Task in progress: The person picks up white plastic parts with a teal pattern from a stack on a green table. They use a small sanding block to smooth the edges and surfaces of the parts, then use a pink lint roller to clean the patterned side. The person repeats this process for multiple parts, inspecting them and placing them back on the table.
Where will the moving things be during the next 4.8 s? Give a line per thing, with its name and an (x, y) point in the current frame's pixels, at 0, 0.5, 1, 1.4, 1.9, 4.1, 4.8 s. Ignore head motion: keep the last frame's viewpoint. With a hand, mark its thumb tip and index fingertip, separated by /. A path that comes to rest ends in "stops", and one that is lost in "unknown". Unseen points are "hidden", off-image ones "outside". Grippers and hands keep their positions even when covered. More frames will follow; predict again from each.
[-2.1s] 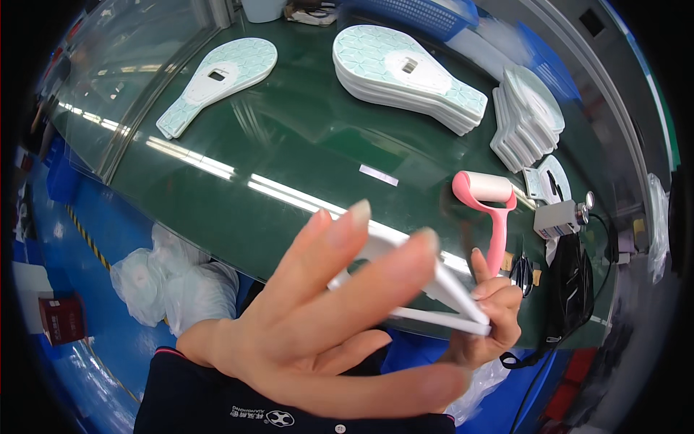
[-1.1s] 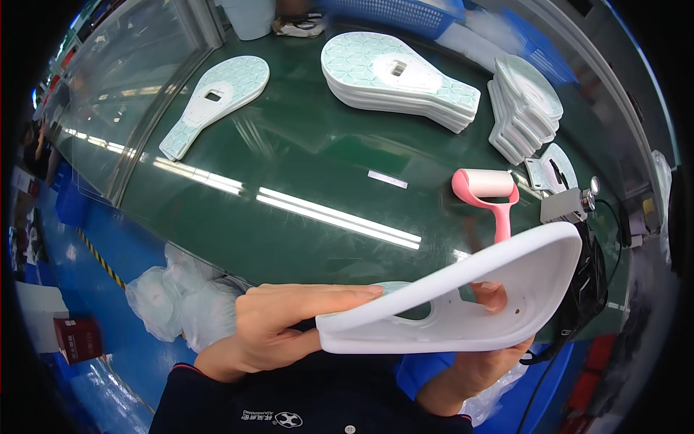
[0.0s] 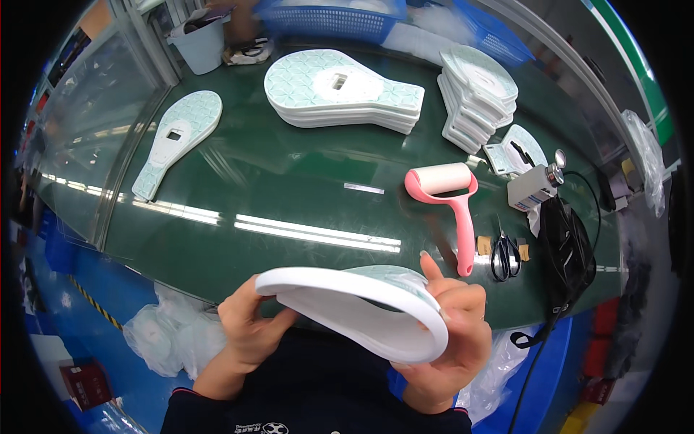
white paddle-shaped plastic part with teal pattern: (363, 307) (383, 285) (375, 300) (334, 240) (324, 76) (332, 79) (332, 79)
white paddle-shaped plastic part with teal pattern: (175, 136) (175, 136) (175, 136) (175, 136) (175, 136) (377, 250) (420, 279)
left hand: (298, 302)/(285, 274) (296, 307)/(270, 282) (328, 361)/(318, 358) (232, 180)/(237, 140) (257, 52)/(245, 41) (318, 304)/(314, 243) (279, 328)/(278, 282)
right hand: (379, 361)/(428, 315) (465, 306)/(457, 253) (433, 296)/(412, 241) (402, 291)/(363, 267) (422, 93)/(425, 77) (445, 300)/(403, 255) (410, 343)/(525, 280)

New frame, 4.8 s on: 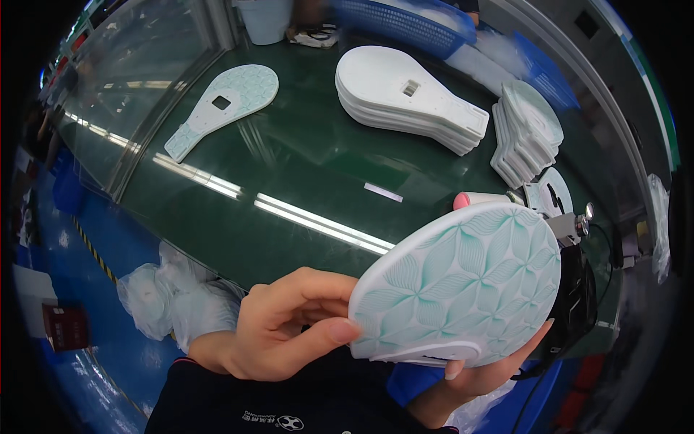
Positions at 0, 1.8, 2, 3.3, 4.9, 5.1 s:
white paddle-shaped plastic part with teal pattern: (455, 298) (411, 269) (434, 254) (389, 225) (502, 217) (508, 212)
left hand: (349, 331)/(360, 284) (281, 293)/(284, 251) (346, 347)/(352, 254) (448, 376)/(442, 230) (399, 407)/(415, 295) (393, 416)/(421, 309)
right hand: (450, 356)/(546, 316) (489, 333)/(475, 279) (537, 287)/(480, 245) (406, 308)/(429, 247) (613, 242)/(559, 159) (633, 216)/(555, 143)

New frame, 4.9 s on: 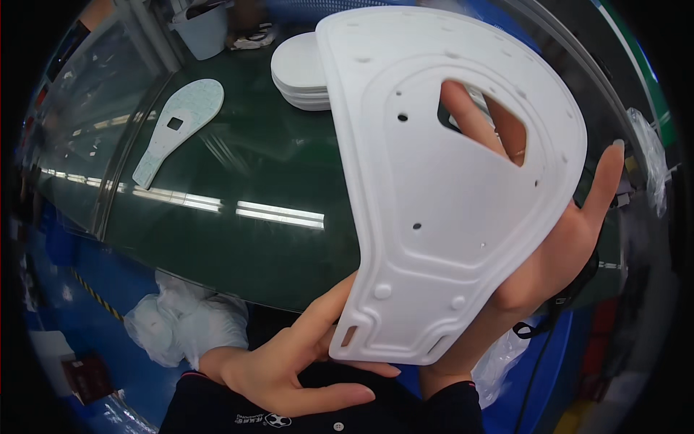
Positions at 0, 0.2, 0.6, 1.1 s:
white paddle-shaped plastic part with teal pattern: (450, 168) (457, 163) (446, 164) (353, 207)
left hand: (367, 392)/(365, 270) (366, 402)/(369, 283) (369, 398)/(317, 239) (328, 300)/(355, 260)
right hand: (593, 173)/(499, 89) (611, 137)/(489, 72) (608, 119)/(475, 63) (464, 144)/(380, 133)

